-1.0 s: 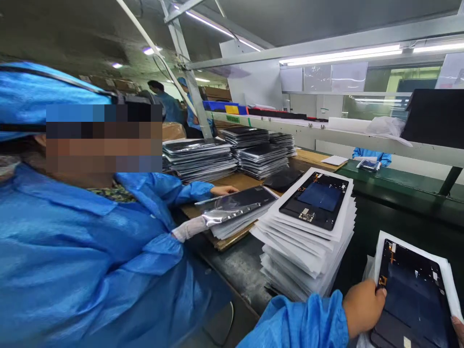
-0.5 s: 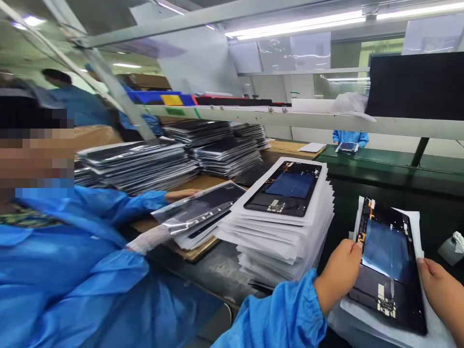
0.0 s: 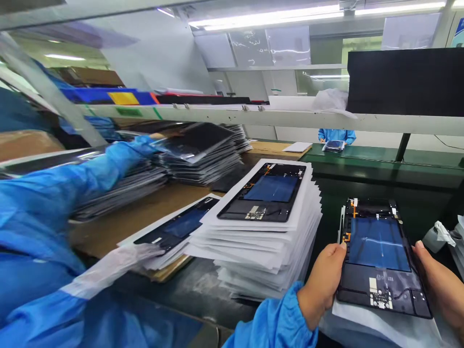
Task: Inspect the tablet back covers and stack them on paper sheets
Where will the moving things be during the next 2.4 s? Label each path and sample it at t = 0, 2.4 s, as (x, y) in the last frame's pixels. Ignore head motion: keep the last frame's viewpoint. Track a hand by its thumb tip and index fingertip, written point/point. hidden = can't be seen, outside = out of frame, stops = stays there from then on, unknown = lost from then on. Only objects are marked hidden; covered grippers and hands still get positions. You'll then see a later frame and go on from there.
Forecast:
black tablet back cover: (379, 256) (351, 270)
white paper sheet: (377, 322) (397, 277)
left hand: (347, 243)/(349, 255) (327, 239)/(331, 248)
right hand: (412, 245)/(393, 251) (400, 274)/(396, 274)

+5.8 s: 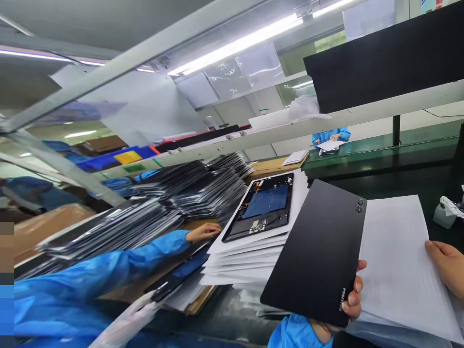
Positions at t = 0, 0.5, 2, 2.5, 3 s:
black tablet back cover: (320, 251) hidden (305, 195) (280, 203) (253, 212)
white paper sheet: (399, 261) (426, 275) (342, 167) (316, 185) (291, 202)
right hand: (427, 242)/(421, 246) (414, 238)/(407, 239) (393, 228)/(397, 218) unknown

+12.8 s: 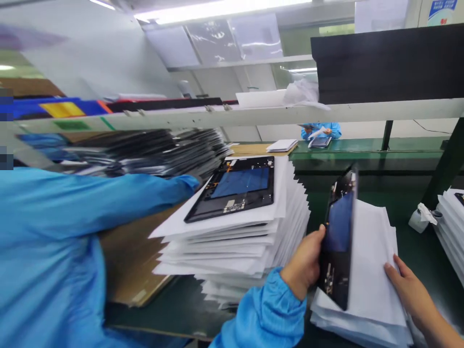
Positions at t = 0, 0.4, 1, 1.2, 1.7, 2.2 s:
black tablet back cover: (339, 237) (302, 244) (305, 243) (305, 245) stops
left hand: (326, 228)/(333, 235) (328, 252)/(343, 254) (328, 251)/(344, 255) (330, 252)/(344, 255) (325, 254)/(342, 259) (327, 256)/(339, 260)
right hand: (388, 262)/(394, 257) (390, 264)/(389, 266) (391, 264)/(390, 271) (397, 262)/(395, 269) (400, 267)/(399, 270) (396, 270)/(394, 272)

